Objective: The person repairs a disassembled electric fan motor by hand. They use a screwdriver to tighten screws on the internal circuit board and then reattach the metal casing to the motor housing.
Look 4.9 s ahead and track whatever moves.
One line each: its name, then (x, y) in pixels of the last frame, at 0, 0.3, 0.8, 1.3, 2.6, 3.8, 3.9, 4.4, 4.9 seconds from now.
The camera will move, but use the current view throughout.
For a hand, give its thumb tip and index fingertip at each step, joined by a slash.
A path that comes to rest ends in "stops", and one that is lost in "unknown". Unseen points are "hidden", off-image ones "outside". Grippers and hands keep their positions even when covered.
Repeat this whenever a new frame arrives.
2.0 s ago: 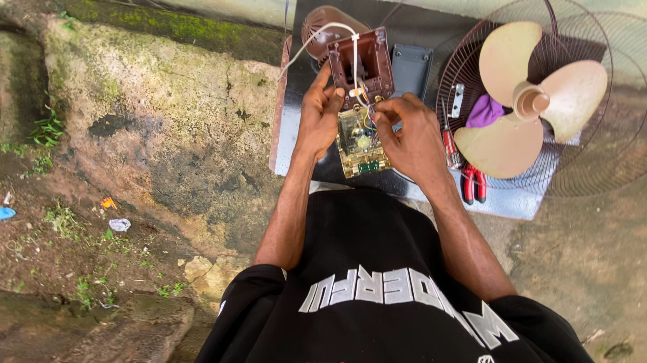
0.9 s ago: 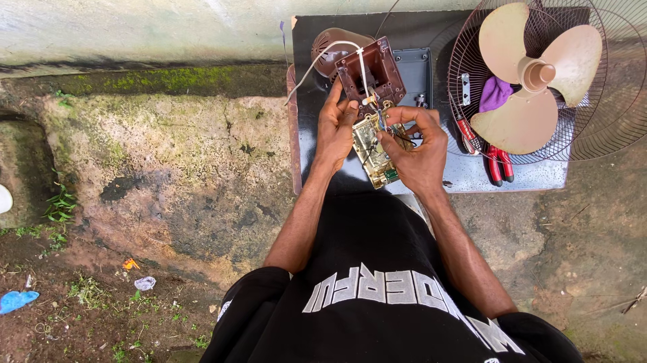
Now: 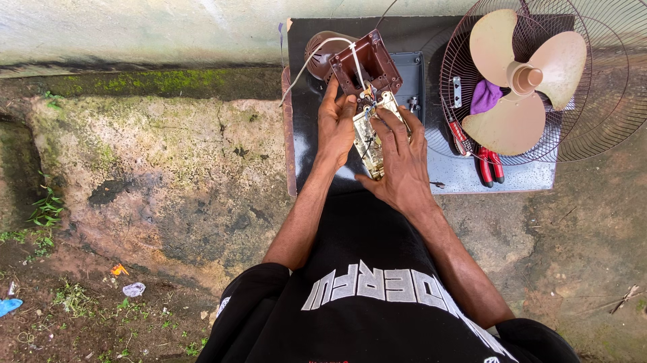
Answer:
gold panel with circuit board: (376, 138) (377, 141) (378, 141) (379, 139) (386, 132) (394, 142) (395, 144) (381, 150) (376, 149)
left hand: (354, 99)/(338, 73) (354, 103)/(339, 76) (353, 107)/(337, 79) (350, 106)/(333, 78) (354, 105)/(337, 77) (366, 126)/(339, 83) stops
right hand: (358, 181)/(372, 121) (373, 173)/(375, 121) (374, 170)/(377, 120) (378, 173)/(375, 124) (379, 165)/(382, 110) (401, 102)/(398, 92) (401, 103)/(396, 97) (397, 111)/(390, 109) (395, 111)/(390, 109)

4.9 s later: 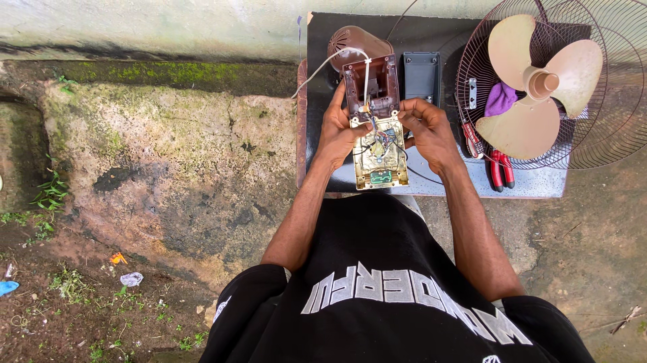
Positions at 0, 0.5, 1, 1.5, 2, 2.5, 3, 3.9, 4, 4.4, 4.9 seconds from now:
right hand: (400, 115)/(395, 113) (418, 105)/(410, 105) (420, 152)/(428, 135) (416, 143)/(417, 134) (417, 115)/(421, 105) (425, 114)/(430, 114) (418, 112)/(416, 107) (408, 121)/(408, 113) (410, 123)/(409, 114) (408, 116)/(416, 109) (426, 118)/(426, 117)

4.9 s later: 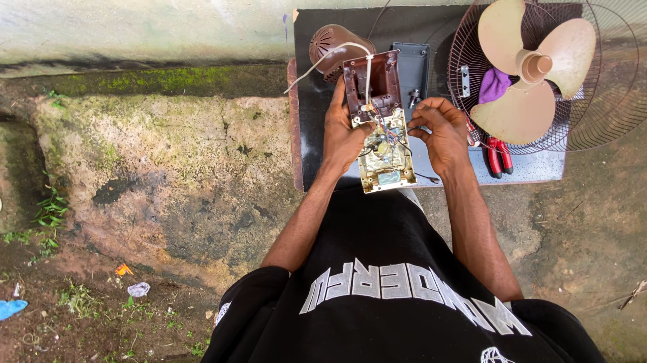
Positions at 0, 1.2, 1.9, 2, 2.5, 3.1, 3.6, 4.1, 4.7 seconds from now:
stars-and-stripes screwdriver: (471, 130) (434, 125) (472, 92) (473, 97) (454, 104) (451, 106) (426, 116) (432, 119) (417, 111)
right hand: (421, 111)/(421, 109) (429, 142)/(444, 128) (494, 93)/(501, 85) (487, 98)/(499, 87) (465, 109)/(472, 97) (459, 111)/(465, 95) (428, 120)/(446, 77) (439, 127)/(440, 98) (429, 124)/(438, 89)

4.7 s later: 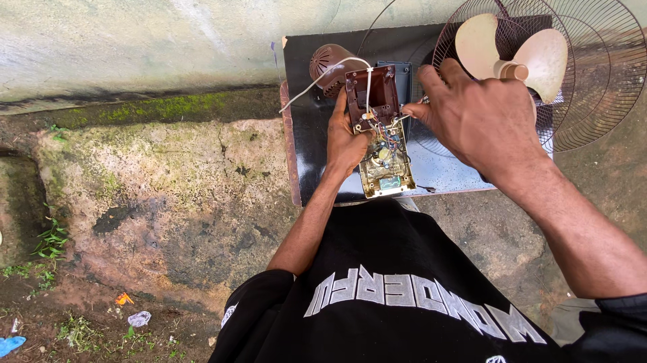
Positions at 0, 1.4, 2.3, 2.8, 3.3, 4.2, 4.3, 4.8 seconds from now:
stars-and-stripes screwdriver: (409, 112) (411, 110) (406, 115) (407, 117) (419, 114) (425, 112) (448, 93) (427, 117)
right hand: (421, 121)/(426, 90) (411, 114)/(426, 80) (429, 117)/(415, 96) (420, 128)/(405, 102) (424, 128)/(433, 101) (427, 133)/(437, 101) (453, 97)/(472, 77) (407, 127)/(413, 124)

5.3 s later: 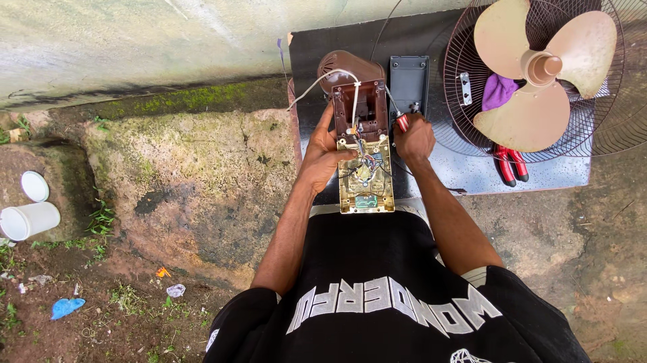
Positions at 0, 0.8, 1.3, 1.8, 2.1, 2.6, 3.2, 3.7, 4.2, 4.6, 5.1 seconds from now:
gold panel with circuit board: (365, 175) (372, 180) (376, 180) stops
stars-and-stripes screwdriver: (401, 120) (427, 127) (381, 135) (382, 129) (387, 129) (378, 145) (370, 147) (370, 149) (368, 155) (363, 163) (346, 160)
right hand: (396, 128)/(403, 126) (397, 137)/(393, 131) (369, 147)/(371, 137) (369, 148)/(384, 124) (391, 144)/(391, 117) (385, 150)/(390, 112) (374, 155)/(376, 113) (369, 156)/(374, 116) (379, 166)/(375, 141) (379, 175)/(363, 147) (341, 164)/(336, 121)

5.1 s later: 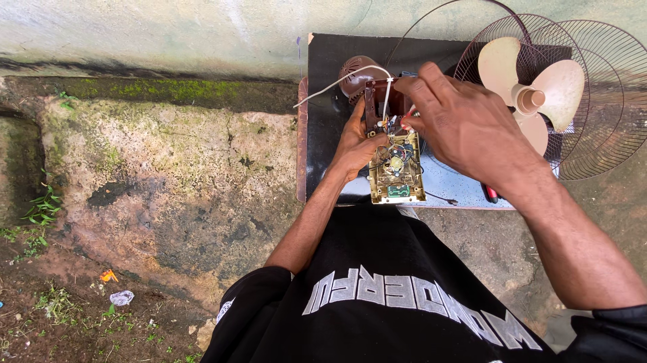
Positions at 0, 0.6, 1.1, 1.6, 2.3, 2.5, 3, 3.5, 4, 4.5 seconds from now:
stars-and-stripes screwdriver: (408, 121) (405, 121) (403, 125) (406, 121) (403, 120) (408, 120) (429, 116) (469, 113) (411, 122) (460, 97)
left hand: (386, 139)/(368, 95) (387, 139)/(369, 94) (386, 138)/(368, 94) (385, 138)/(370, 93) (388, 137)/(369, 92) (387, 138)/(369, 93) (382, 135)/(366, 93) (370, 115)/(364, 89) (372, 139)/(364, 92) (381, 142)/(368, 95)
right hand: (404, 123)/(404, 83) (417, 123)/(411, 97) (410, 126)/(429, 95) (416, 120)/(417, 93) (422, 120)/(415, 102) (419, 118)/(424, 102) (437, 114)/(455, 101) (448, 129)/(455, 109) (407, 128)/(412, 125) (430, 98)/(433, 98)

